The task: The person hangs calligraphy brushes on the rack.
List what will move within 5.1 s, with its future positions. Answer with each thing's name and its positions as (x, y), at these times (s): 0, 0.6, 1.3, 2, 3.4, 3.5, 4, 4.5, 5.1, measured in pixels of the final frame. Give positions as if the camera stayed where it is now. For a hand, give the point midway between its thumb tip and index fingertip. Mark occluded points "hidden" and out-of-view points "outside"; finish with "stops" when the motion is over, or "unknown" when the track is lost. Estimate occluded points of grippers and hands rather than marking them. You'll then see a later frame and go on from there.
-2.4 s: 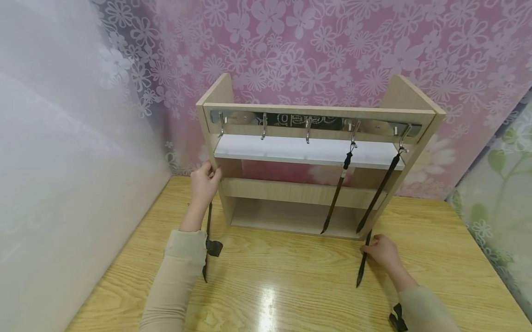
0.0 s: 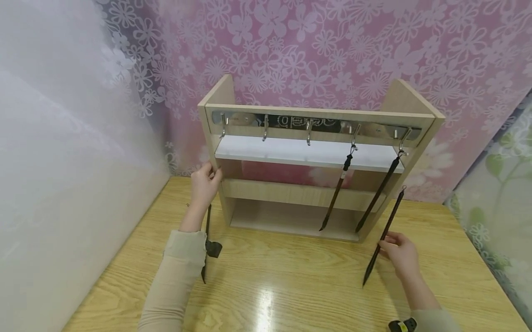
black calligraphy brush: (383, 238) (388, 230) (388, 225) (386, 223) (352, 210) (349, 209) (333, 204) (315, 203) (301, 203)
right hand: (388, 236) (388, 231) (385, 230) (383, 230) (350, 220) (347, 220) (332, 214) (316, 215) (304, 215)

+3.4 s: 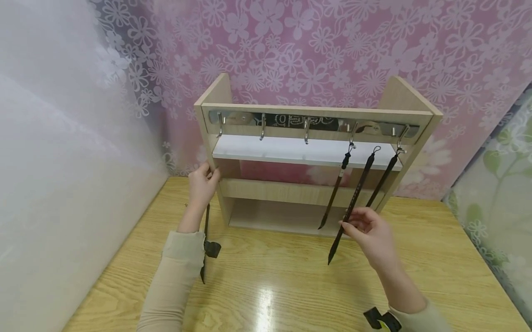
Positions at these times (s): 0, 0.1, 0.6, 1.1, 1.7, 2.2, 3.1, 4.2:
black calligraphy brush: (351, 208) (347, 208) (331, 203) (313, 202) (300, 202) stops
right hand: (349, 219) (346, 218) (331, 213) (315, 214) (302, 214) stops

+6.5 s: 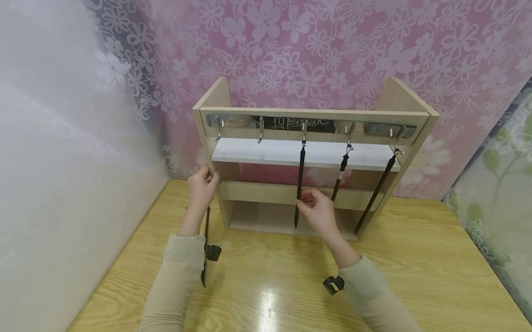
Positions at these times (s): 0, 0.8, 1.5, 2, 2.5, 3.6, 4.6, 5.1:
right hand: (303, 199) (317, 197) (343, 194) (362, 195) (378, 194) (400, 184) (396, 171) (398, 172)

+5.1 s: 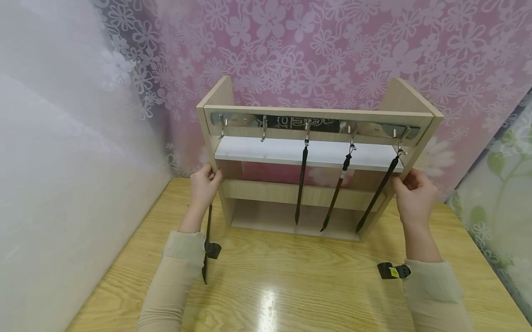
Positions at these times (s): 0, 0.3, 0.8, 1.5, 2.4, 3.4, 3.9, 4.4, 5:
left hand: (226, 170) (228, 167) (222, 175) (213, 196) (195, 216) (190, 237) (192, 241) stops

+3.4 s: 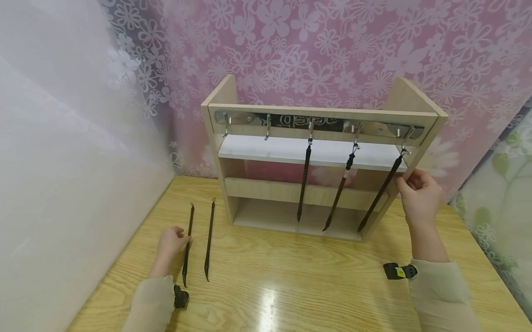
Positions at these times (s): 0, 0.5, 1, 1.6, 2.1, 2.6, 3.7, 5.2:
dark brown calligraphy brush: (188, 245) (188, 246) (186, 246) (185, 245) (186, 230) (189, 211) (220, 197) (261, 194)
left hand: (193, 234) (195, 238) (194, 241) (193, 239) (194, 224) (196, 210) (228, 201) (269, 199)

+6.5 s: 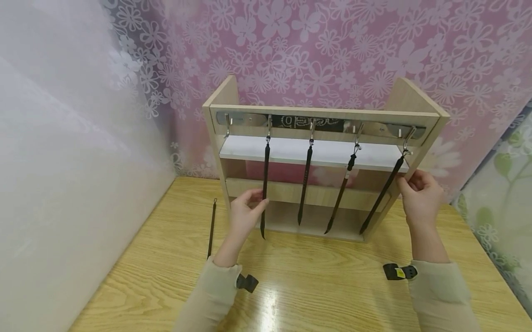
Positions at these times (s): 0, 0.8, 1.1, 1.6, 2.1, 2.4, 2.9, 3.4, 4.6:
left hand: (272, 195) (274, 190) (274, 190) (269, 192) (249, 206) (235, 214) (220, 225) (215, 234) (218, 242)

